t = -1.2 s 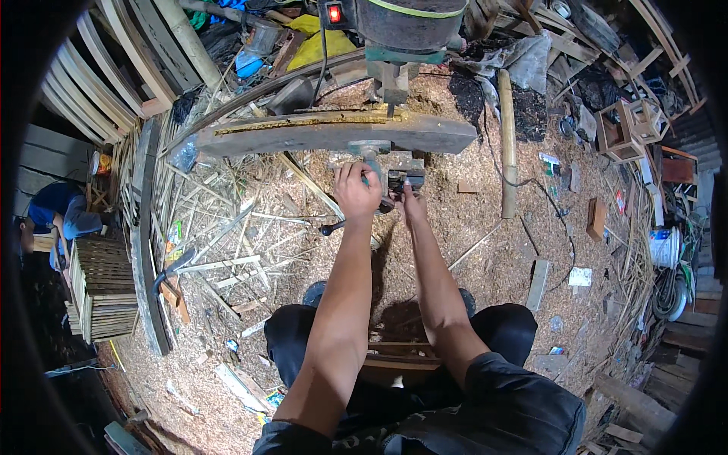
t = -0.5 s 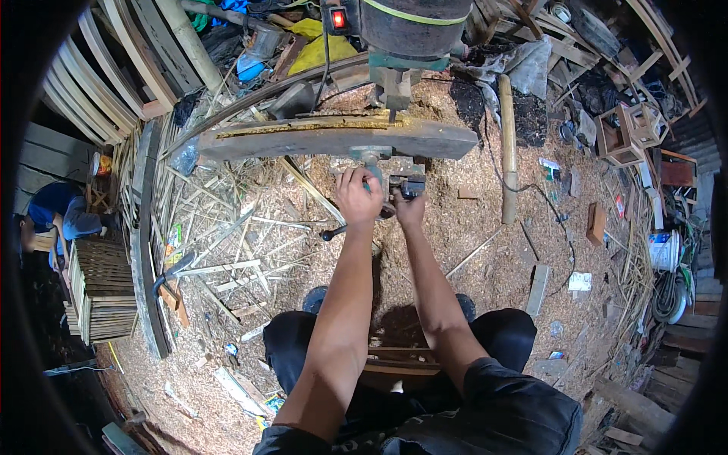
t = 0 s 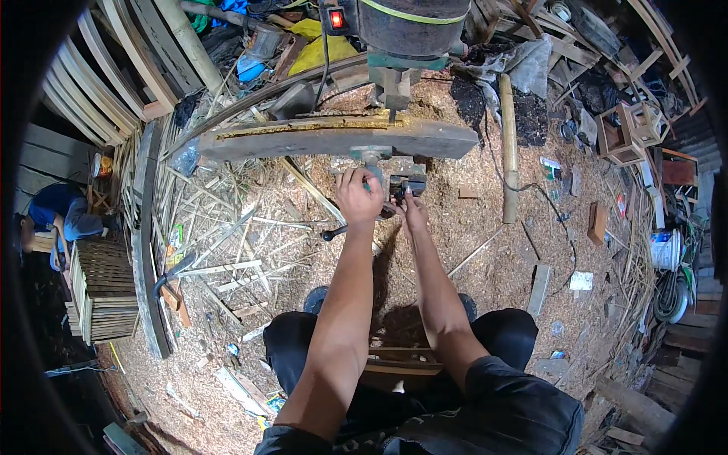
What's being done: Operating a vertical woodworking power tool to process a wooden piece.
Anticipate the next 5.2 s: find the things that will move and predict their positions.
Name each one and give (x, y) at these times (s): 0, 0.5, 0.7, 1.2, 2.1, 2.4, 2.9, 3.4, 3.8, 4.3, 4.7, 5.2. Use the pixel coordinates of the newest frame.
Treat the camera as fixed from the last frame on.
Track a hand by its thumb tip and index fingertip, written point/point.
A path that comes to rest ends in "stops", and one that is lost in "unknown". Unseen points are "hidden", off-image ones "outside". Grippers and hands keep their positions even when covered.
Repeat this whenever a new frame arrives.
right hand: (407, 189)/(400, 191) (413, 189)/(404, 192) (418, 190)/(401, 193) (405, 190)/(398, 194) (397, 195)/(412, 190) (420, 188)/(403, 192) (396, 192)/(404, 189) (405, 184)/(396, 187) (403, 187)/(406, 188) (396, 190)/(404, 191) (416, 190)/(402, 195) (394, 193)/(415, 188)

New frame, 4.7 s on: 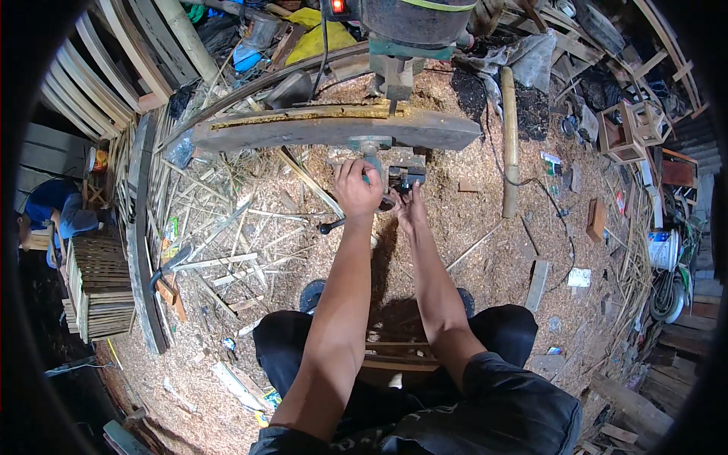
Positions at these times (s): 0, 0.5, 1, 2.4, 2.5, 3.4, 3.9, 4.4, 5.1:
metal clamp handwheel: (366, 189) (366, 189) (367, 188) (366, 190) (366, 189) (367, 190) (365, 174) (366, 195) (369, 191)
left hand: (368, 168)/(368, 168) (368, 168)/(368, 168) (368, 167)/(370, 168) (368, 168)/(369, 168) (367, 167)/(370, 168) (369, 168)/(369, 169) (371, 160)/(361, 146) (344, 178)/(334, 167) (355, 243)/(329, 213)
right hand: (415, 182)/(400, 188) (393, 186)/(414, 181) (410, 181)/(404, 182) (398, 180)/(399, 187) (395, 185)/(406, 186) (399, 188)/(408, 180) (429, 162)/(439, 149) (437, 187)/(446, 177) (422, 224)/(428, 211)

